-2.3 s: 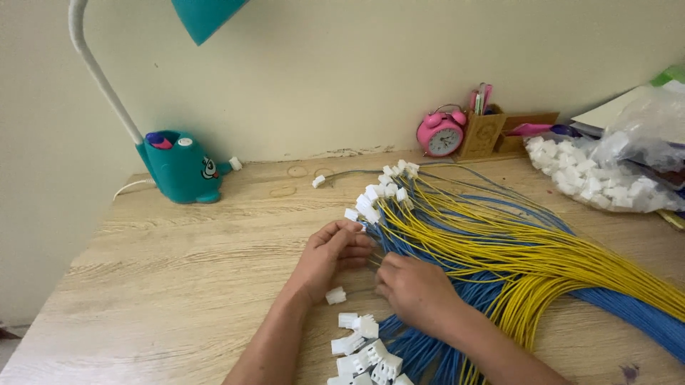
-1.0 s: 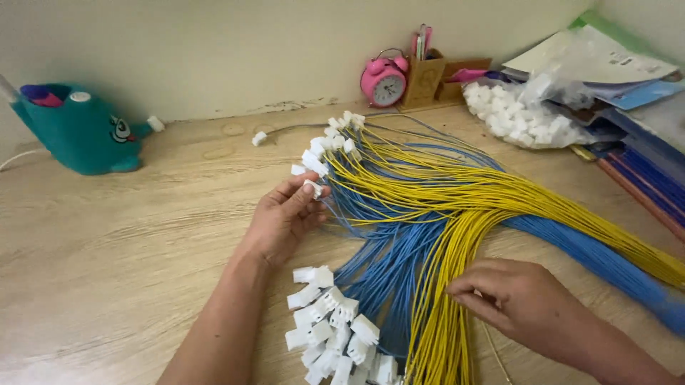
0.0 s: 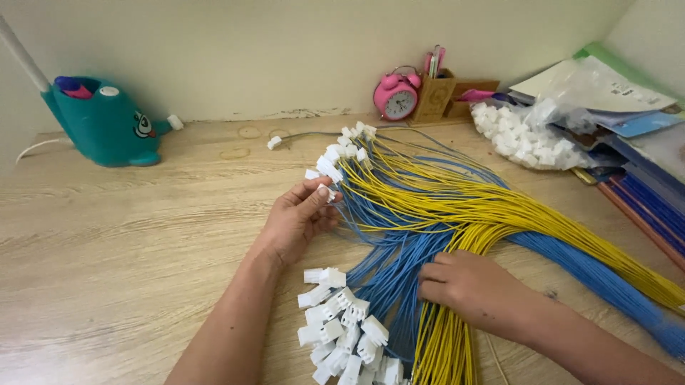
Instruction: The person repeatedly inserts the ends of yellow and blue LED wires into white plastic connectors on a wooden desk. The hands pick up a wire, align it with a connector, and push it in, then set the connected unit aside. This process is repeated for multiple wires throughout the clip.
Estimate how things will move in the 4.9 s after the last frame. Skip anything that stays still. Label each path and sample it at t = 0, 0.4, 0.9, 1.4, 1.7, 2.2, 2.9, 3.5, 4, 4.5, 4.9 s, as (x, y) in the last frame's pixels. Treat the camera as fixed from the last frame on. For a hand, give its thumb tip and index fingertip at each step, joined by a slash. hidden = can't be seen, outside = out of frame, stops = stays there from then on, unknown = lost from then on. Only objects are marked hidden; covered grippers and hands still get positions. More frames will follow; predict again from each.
yellow wire: hidden hidden hidden hidden hidden (419, 283) (382, 197) (362, 202) (357, 204) stops
right hand: (435, 290)/(423, 296) (419, 312)/(421, 308) (432, 322)/(431, 318) (434, 312)/(431, 314) (430, 306)/(439, 311) (426, 289)/(433, 290) (364, 195)/(368, 211) (360, 200)/(364, 217) (362, 201)/(363, 220) (359, 205)/(381, 217) (358, 206)/(375, 220)

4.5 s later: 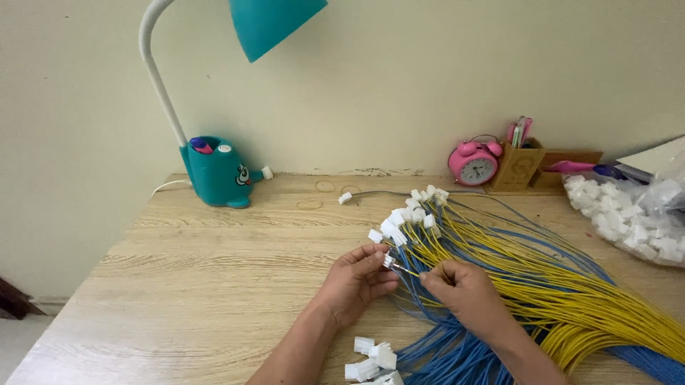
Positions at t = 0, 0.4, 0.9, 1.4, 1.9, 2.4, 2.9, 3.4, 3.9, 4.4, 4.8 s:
left hand: (384, 256)/(386, 249) (386, 256)/(388, 251) (388, 255)/(386, 252) (387, 254)/(383, 248) (388, 254)/(386, 252) (389, 255)/(385, 255) (392, 257)/(388, 255) (397, 261)/(388, 257) stops
right hand: (422, 274)/(445, 291) (421, 275)/(437, 293) (420, 276)/(438, 292) (418, 272)/(424, 286) (420, 276)/(430, 293) (417, 277)/(421, 286) (419, 279)/(429, 291) (414, 277)/(417, 288) (417, 278)/(419, 289) stops

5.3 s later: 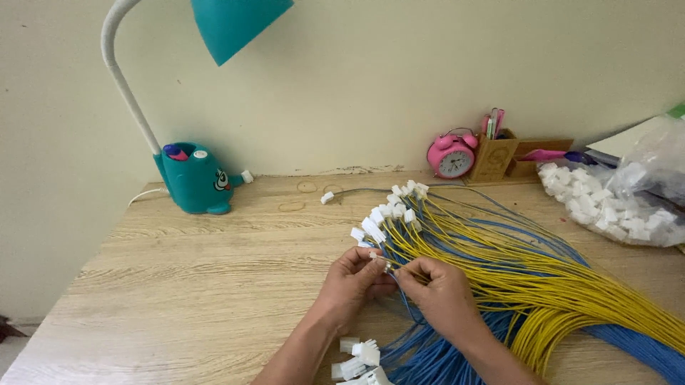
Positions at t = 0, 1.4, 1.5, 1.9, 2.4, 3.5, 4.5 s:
white plastic connector with blue wire: (382, 262) (369, 251) (372, 241) stops
white plastic connector with blue wire: hidden hidden hidden hidden (361, 285) (374, 266) (369, 267)
yellow wire: hidden hidden hidden hidden hidden (393, 270) (405, 260)
left hand: (383, 261)/(381, 257) (377, 294)/(376, 294) (380, 306)/(374, 308) (399, 339)/(372, 342) (377, 292)/(379, 299) (369, 261)/(372, 259) (367, 269)/(374, 258)
right hand: (399, 273)/(408, 288) (392, 264)/(383, 277) (393, 261)/(383, 273) (390, 267)/(379, 271) (388, 281)/(377, 285) (391, 284)/(383, 278) (404, 269)/(404, 264)

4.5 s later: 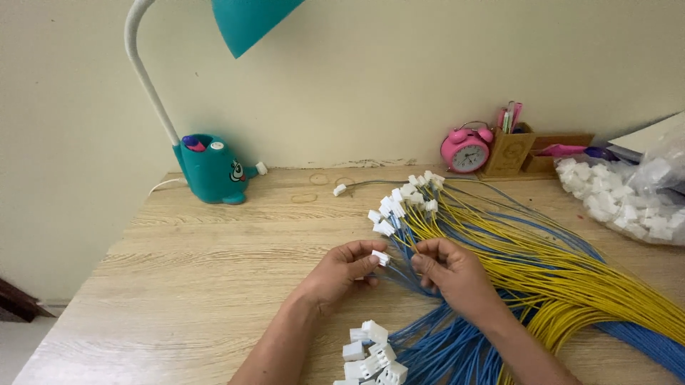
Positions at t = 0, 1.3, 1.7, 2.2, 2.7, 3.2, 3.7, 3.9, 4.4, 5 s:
yellow wire: (415, 251) (410, 266) (409, 267) (402, 269) (399, 266) (399, 266) (399, 266) (400, 267) (411, 255) hidden
right hand: (414, 260)/(414, 255) (416, 271)/(416, 278) (415, 273)/(419, 283) (407, 272)/(409, 281) (402, 268)/(399, 268) (403, 267)/(400, 268) (402, 268)/(400, 270) (402, 269)/(400, 271) (409, 258)/(406, 259) (407, 258)/(402, 253)

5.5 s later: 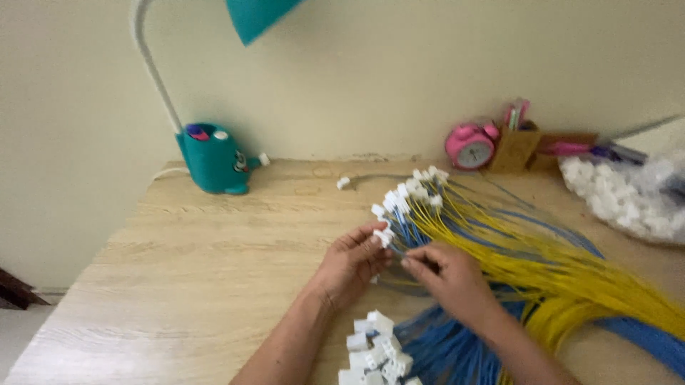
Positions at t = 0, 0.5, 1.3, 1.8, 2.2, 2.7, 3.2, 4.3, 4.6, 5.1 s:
yellow wire: hidden hidden hidden (434, 257) (426, 257) (425, 260) (424, 258) (419, 260) (414, 258) (413, 257)
right hand: (405, 263)/(405, 264) (486, 384)/(489, 380) outside (438, 252)/(429, 247) (431, 256)/(431, 271) (431, 261)/(431, 269) (431, 258)/(435, 279) (423, 262)/(431, 276) (416, 261)/(419, 263) (419, 261)/(425, 273)

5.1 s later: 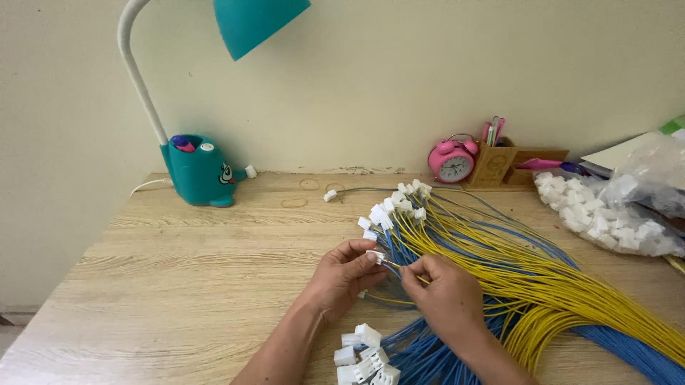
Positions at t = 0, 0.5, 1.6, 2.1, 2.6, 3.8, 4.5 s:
white plastic connector with blue wire: hidden hidden hidden (355, 298) hidden (367, 250) (360, 244)
left hand: (373, 257)/(372, 247) (379, 260)/(377, 252) (386, 261)/(383, 254) (366, 248)/(369, 242) (380, 256)/(385, 251) (342, 232)/(375, 239) (364, 250)/(367, 235)
right hand: (406, 271)/(412, 283) (400, 271)/(401, 278) (400, 271)/(400, 276) (384, 310)/(379, 307) (401, 289)/(395, 294) (410, 273)/(411, 286) (407, 281)/(405, 284)

